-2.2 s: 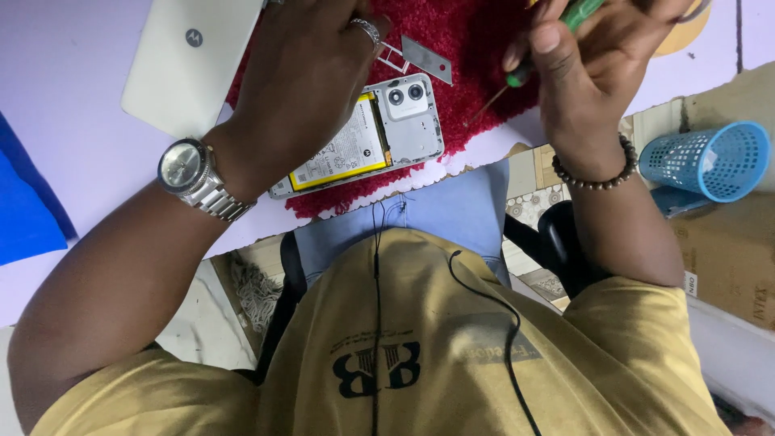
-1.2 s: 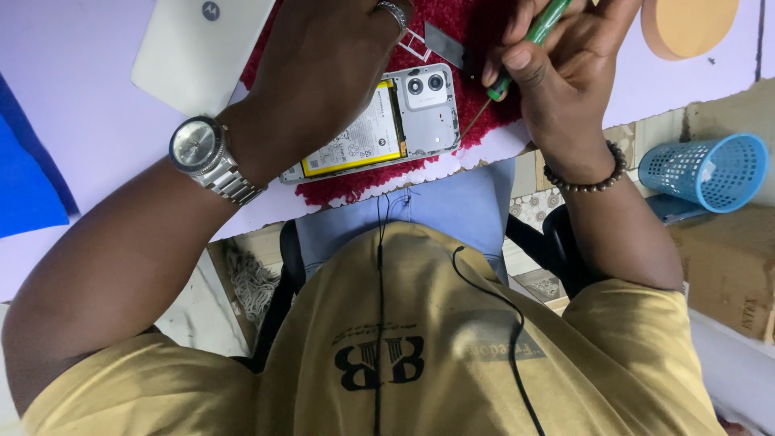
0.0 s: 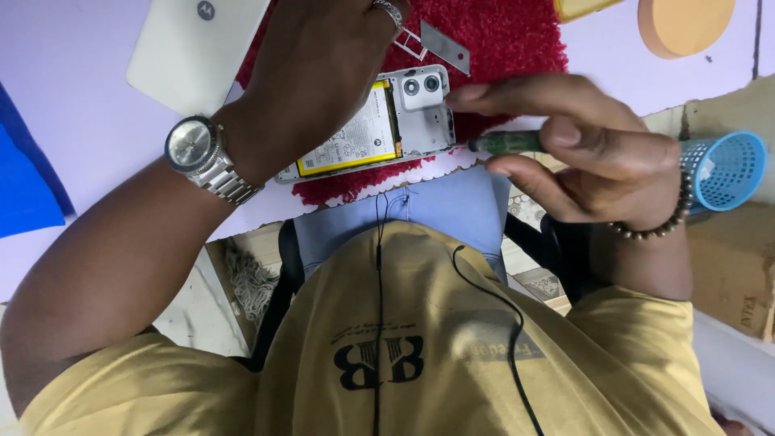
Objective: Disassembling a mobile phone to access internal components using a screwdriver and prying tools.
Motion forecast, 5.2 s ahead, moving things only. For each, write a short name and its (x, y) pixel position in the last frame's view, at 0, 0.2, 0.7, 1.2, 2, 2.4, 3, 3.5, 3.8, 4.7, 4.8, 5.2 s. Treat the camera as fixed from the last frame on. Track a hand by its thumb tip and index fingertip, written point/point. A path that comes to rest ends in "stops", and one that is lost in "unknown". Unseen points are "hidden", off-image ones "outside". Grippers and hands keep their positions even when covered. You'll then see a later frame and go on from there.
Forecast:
green-handled screwdriver: (513, 142) (493, 150) (512, 128) (504, 139) (507, 135) (625, 33) (596, 24) (598, 19) (598, 19) (549, 32) stops
left hand: (361, 21)/(367, 50) (351, 24)/(363, 54) (356, 23)/(364, 53) (359, 19)/(363, 50) (368, 26)/(362, 50) (384, 7)/(371, 32) (394, 6)/(377, 20) (388, 3)/(371, 28) (386, 4)/(369, 24) (433, 84)/(433, 73) (441, 111)/(435, 80) (441, 106)/(429, 102)
right hand: (493, 167)/(548, 118) (458, 169)/(523, 158) (498, 154)/(550, 76) (469, 177)/(550, 92) (468, 143)/(561, 117) (545, 71)/(689, 22) (565, 30)/outside (571, 24)/outside (570, 23)/outside (533, 18)/outside (531, 16)/outside (520, 28)/outside

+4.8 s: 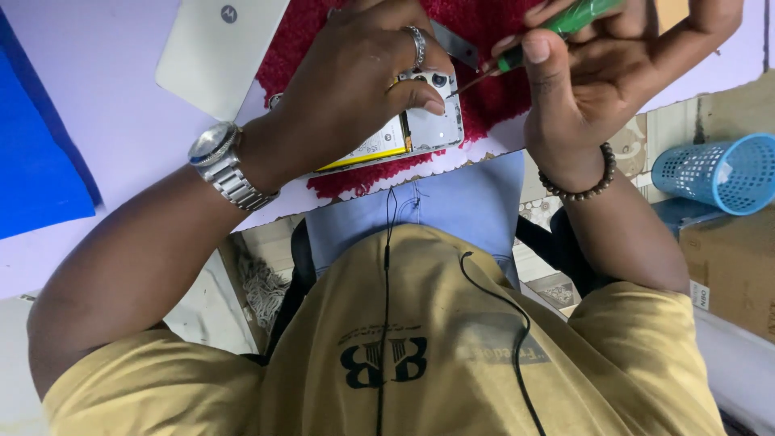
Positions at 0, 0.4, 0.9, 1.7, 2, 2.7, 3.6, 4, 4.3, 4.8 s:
green-handled screwdriver: (551, 30) (548, 33) (550, 36) (499, 89) (496, 91) (490, 146) (459, 148) (440, 158) (457, 135) (467, 141)
left hand: (448, 108)/(442, 79) (448, 104)/(437, 101) (450, 106)/(436, 102) (435, 53)/(397, 73) (430, 48)/(391, 80) (433, 55)/(389, 89) (434, 55)/(402, 80) (434, 53)/(399, 73) stops
right hand: (534, 15)/outside (524, 27)/outside (516, 37)/outside (464, 113)/(584, 35) (463, 111)/(581, 43) (452, 166)/(449, 132) (416, 171)/(467, 154) (434, 172)/(415, 136) (442, 152)/(450, 105) (439, 155)/(466, 103)

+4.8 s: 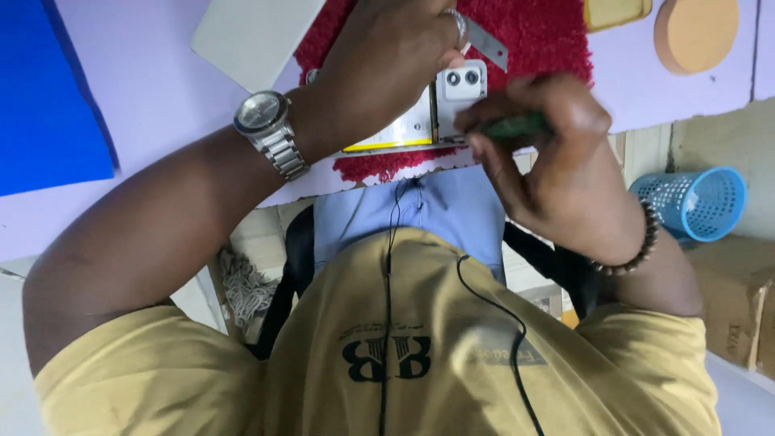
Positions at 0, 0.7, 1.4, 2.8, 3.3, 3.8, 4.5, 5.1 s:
green-handled screwdriver: (509, 127) (630, 17) (634, 16) outside (627, 38) (620, 27) (613, 25) (572, 45)
metal utility knife blade: (487, 44) (500, 47) hidden (449, 45) stops
left hand: (469, 57)/(432, 67) (480, 35)/(435, 43) (445, 49)/(486, 42) (434, 23)/(411, 52) (427, 31)/(413, 56) (426, 29)/(420, 34) (431, 23)/(423, 32) (432, 26)/(418, 43)
right hand: (476, 142)/(515, 90) (586, 20)/(735, 2) (589, 15)/outside outside (591, 42)/outside (584, 33)/outside (578, 34)/outside (548, 79)/outside

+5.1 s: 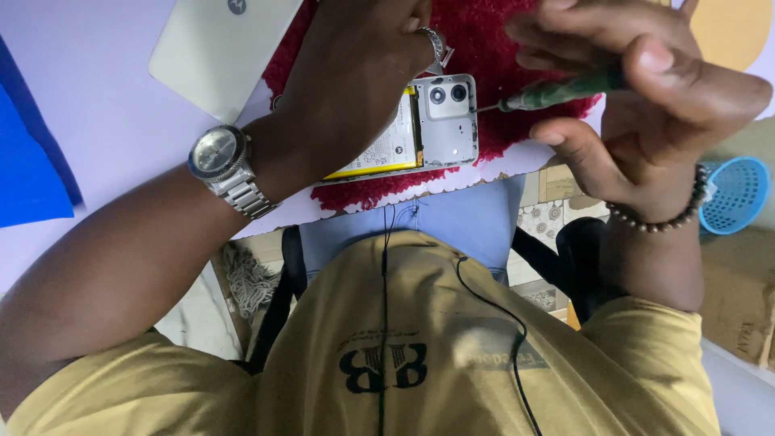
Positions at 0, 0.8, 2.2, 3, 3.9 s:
green-handled screwdriver: (559, 91) (551, 66) (536, 94) (535, 32) (531, 33)
left hand: (411, 42)/(394, 64) (408, 45)/(389, 80) (402, 48)/(384, 82) (401, 44)/(382, 72) (404, 51)/(383, 75)
right hand: (535, 118)/(656, 53) (486, 103)/(608, 10) (505, 123)/(598, 33) (557, 9)/outside (553, 15)/outside

